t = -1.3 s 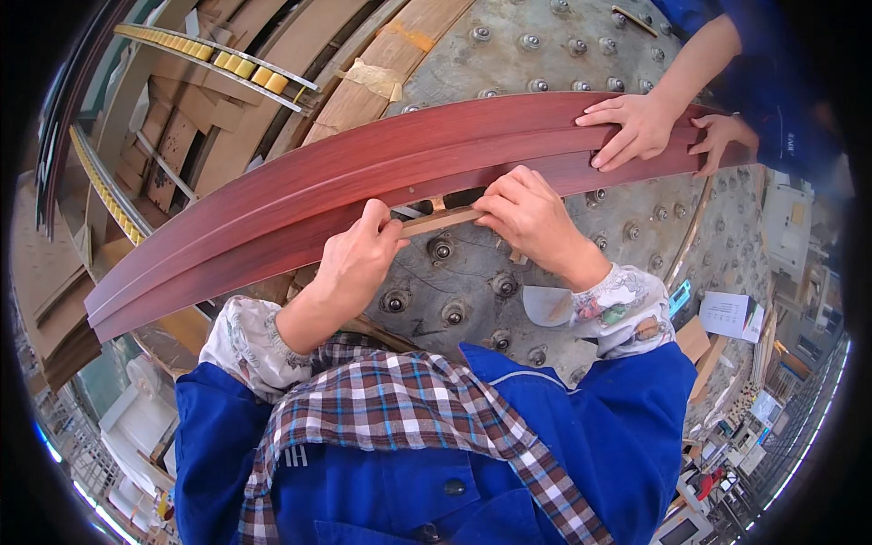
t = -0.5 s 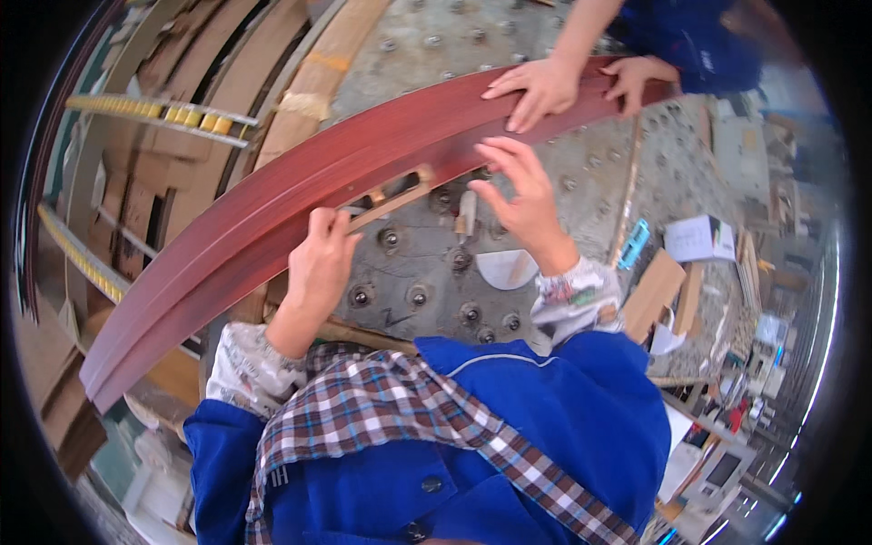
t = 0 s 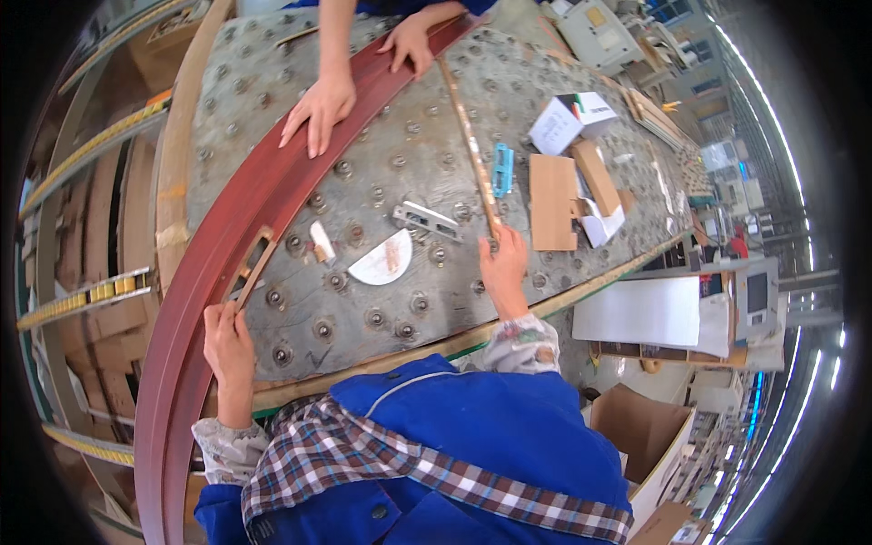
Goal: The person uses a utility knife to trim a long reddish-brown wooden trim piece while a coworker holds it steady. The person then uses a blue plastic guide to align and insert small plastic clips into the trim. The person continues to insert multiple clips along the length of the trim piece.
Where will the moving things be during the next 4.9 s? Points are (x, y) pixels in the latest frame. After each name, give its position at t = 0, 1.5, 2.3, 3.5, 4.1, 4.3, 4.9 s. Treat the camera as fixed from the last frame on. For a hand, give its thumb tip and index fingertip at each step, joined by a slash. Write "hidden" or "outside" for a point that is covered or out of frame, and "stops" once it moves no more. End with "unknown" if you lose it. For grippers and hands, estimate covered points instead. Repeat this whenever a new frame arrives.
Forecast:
long reddish-brown wooden trim piece: (229, 245) (215, 274) (214, 273) (226, 259) (228, 248) (238, 254) (250, 255)
blue slotted guide plate: (426, 219) (270, 295) (258, 294) (298, 240) (307, 282) (322, 285) (292, 277)
left hand: (240, 312)/(234, 302) (254, 314)/(226, 308) (253, 312)/(224, 307) (254, 316)/(228, 298) (203, 251)/(187, 238) (225, 227)/(208, 214) (237, 227)/(220, 224)
right hand: (488, 236)/(501, 221) (278, 322)/(271, 298) (273, 317)/(266, 300) (303, 269)/(311, 263) (287, 290)/(292, 280) (305, 294)/(316, 281) (263, 309)/(286, 280)

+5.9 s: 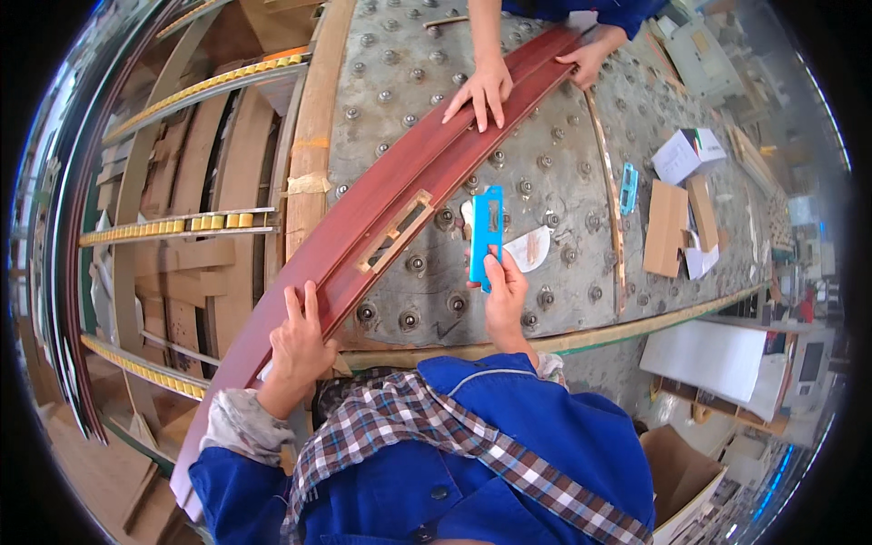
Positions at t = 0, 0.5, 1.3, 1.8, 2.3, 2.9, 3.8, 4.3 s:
long reddish-brown wooden trim piece: (375, 218) (371, 192) (395, 143) (394, 149) (389, 158) (392, 158) (387, 162) (388, 165)
blue slotted guide plate: (486, 238) (454, 170) (417, 141) (417, 142) (414, 143) (433, 151) (416, 137) (417, 138)
left hand: (325, 337)/(307, 282) (295, 314)/(297, 262) (395, 159)/(390, 151) (393, 156)/(390, 154) (374, 179)/(368, 177) (376, 174)/(371, 171) (379, 174)/(369, 184) (380, 173)/(370, 193)
right hand: (487, 258)/(480, 243) (459, 203)/(473, 163) (427, 171)/(435, 129) (426, 171)/(434, 130) (426, 170)/(428, 125) (440, 180)/(447, 140) (434, 164)/(437, 121) (435, 164)/(436, 121)

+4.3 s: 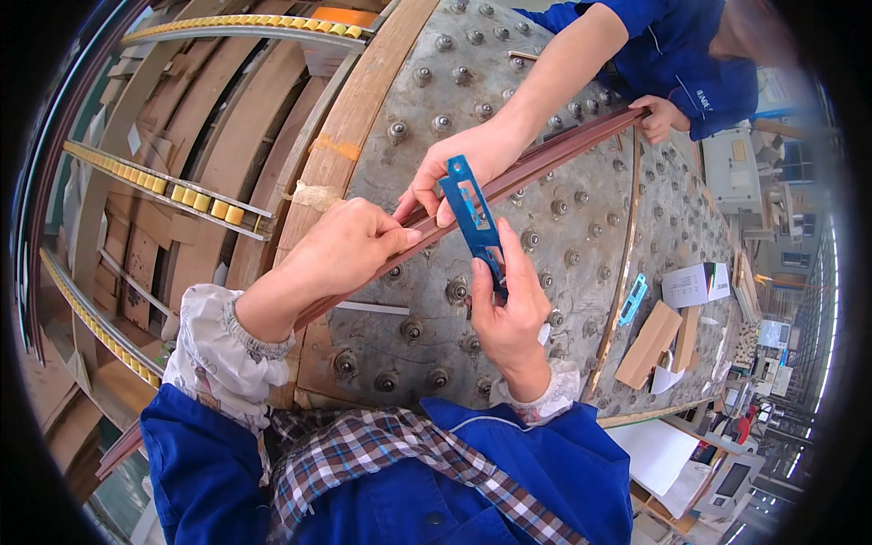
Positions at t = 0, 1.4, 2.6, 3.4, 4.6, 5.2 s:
long reddish-brown wooden trim piece: (425, 228) (426, 226) (361, 268) (357, 272) (361, 268) (351, 272)
blue slotted guide plate: (476, 223) (464, 215) (361, 276) (377, 279) (406, 272) (451, 284)
left hand: (413, 237)/(391, 250) (414, 234)/(391, 247) (322, 214)/(349, 218) (321, 208)/(346, 219) (322, 230)/(352, 229) (329, 301)/(339, 256)
right hand: (483, 258)/(509, 218) (478, 261)/(488, 215) (391, 319)/(390, 279) (386, 319)/(393, 280) (412, 310)/(433, 264) (436, 321)/(474, 278)

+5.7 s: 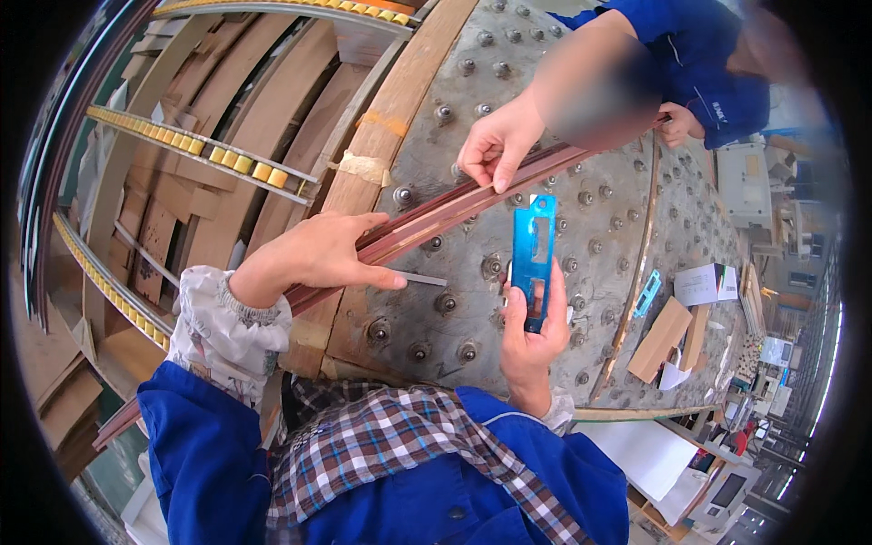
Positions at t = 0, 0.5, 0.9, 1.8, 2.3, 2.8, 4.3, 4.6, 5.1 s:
long reddish-brown wooden trim piece: (425, 221) (444, 212) (442, 214) (441, 217) (432, 216) (420, 222) (425, 249) stops
blue slotted guide plate: (533, 262) (528, 262) (531, 260) (574, 181) (572, 168) (569, 164) (574, 256) (554, 266) (459, 314)
left hand: (398, 282)/(381, 220) (414, 232)/(394, 241) (416, 230)/(396, 249) (392, 266)/(401, 221) (382, 281)/(381, 210) (294, 323)/(292, 280) (351, 345)/(323, 323) (354, 351)/(321, 324) (426, 314)/(416, 297)
right hand: (510, 292)/(547, 258) (509, 293)/(543, 261) (515, 288)/(548, 257) (547, 154)/(554, 163) (538, 148)/(544, 155) (536, 147)/(542, 154) (544, 242)/(553, 238) (517, 271)/(537, 263) (456, 338)/(468, 314)

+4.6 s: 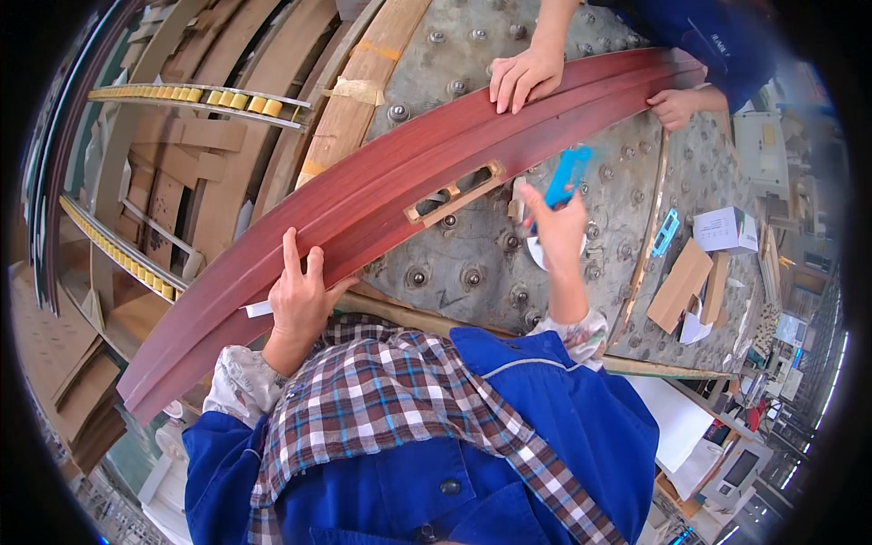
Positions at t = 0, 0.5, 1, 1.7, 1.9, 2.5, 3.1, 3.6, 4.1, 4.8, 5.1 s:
long reddish-brown wooden trim piece: (425, 170) (421, 165) (418, 166) (414, 167) (415, 164) (416, 158) (424, 153) (433, 150) (442, 147) (439, 153) (438, 154)
blue slotted guide plate: (563, 185) (459, 233) (438, 233) (434, 227) (438, 220) (446, 222) (427, 208) (509, 219) (508, 200) (491, 227) (496, 228)
left hand: (351, 281)/(315, 251) (426, 236)/(415, 217) (422, 234)/(415, 222) (424, 231)/(416, 225) (425, 230)/(418, 222) (421, 222)/(413, 219) (417, 223)/(411, 221) (436, 220)/(428, 209) (451, 213)/(438, 212) (448, 215)/(429, 215) (435, 223)/(419, 214)
right hand: (522, 188)/(544, 184) (458, 260)/(469, 230) (450, 264)/(463, 230) (448, 259)/(459, 224) (449, 257)/(459, 220) (446, 253)/(460, 217) (442, 244)/(457, 210) (501, 243)/(528, 212) (508, 227)/(529, 197) (481, 230)/(491, 221) (487, 233)/(498, 224)

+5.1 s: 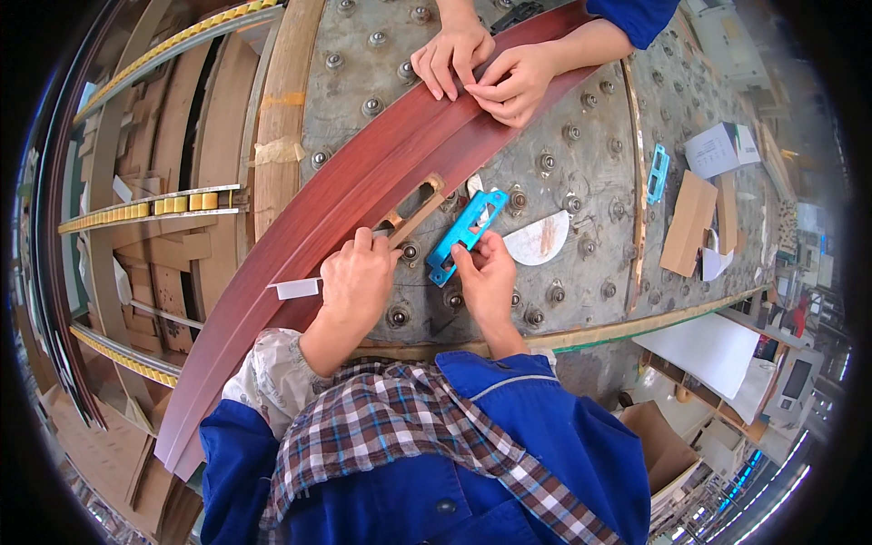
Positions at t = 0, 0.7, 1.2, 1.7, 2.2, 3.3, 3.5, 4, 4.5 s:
long reddish-brown wooden trim piece: (377, 184) (350, 206) (356, 205) (352, 203) (364, 195) (356, 155) (332, 156) (309, 173) (300, 182)
blue slotted guide plate: (466, 236) (477, 227) (475, 225) (475, 225) (496, 220) (467, 182) (443, 161) (307, 154) (280, 151)
left hand: (399, 255)/(380, 252) (351, 291)/(335, 280) (374, 269)/(364, 260) (375, 283)/(359, 261) (312, 321)/(285, 262) (254, 301)/(254, 232) (243, 287)/(252, 227) (245, 273)/(257, 223) (244, 277)/(258, 227)
right hand: (457, 244)/(467, 230) (477, 234)/(500, 206) (388, 255)/(384, 266) (436, 247)/(461, 224) (483, 238)/(496, 225) (448, 221)/(468, 188) (427, 203)/(444, 166) (335, 197)/(317, 130) (316, 197)/(288, 138)

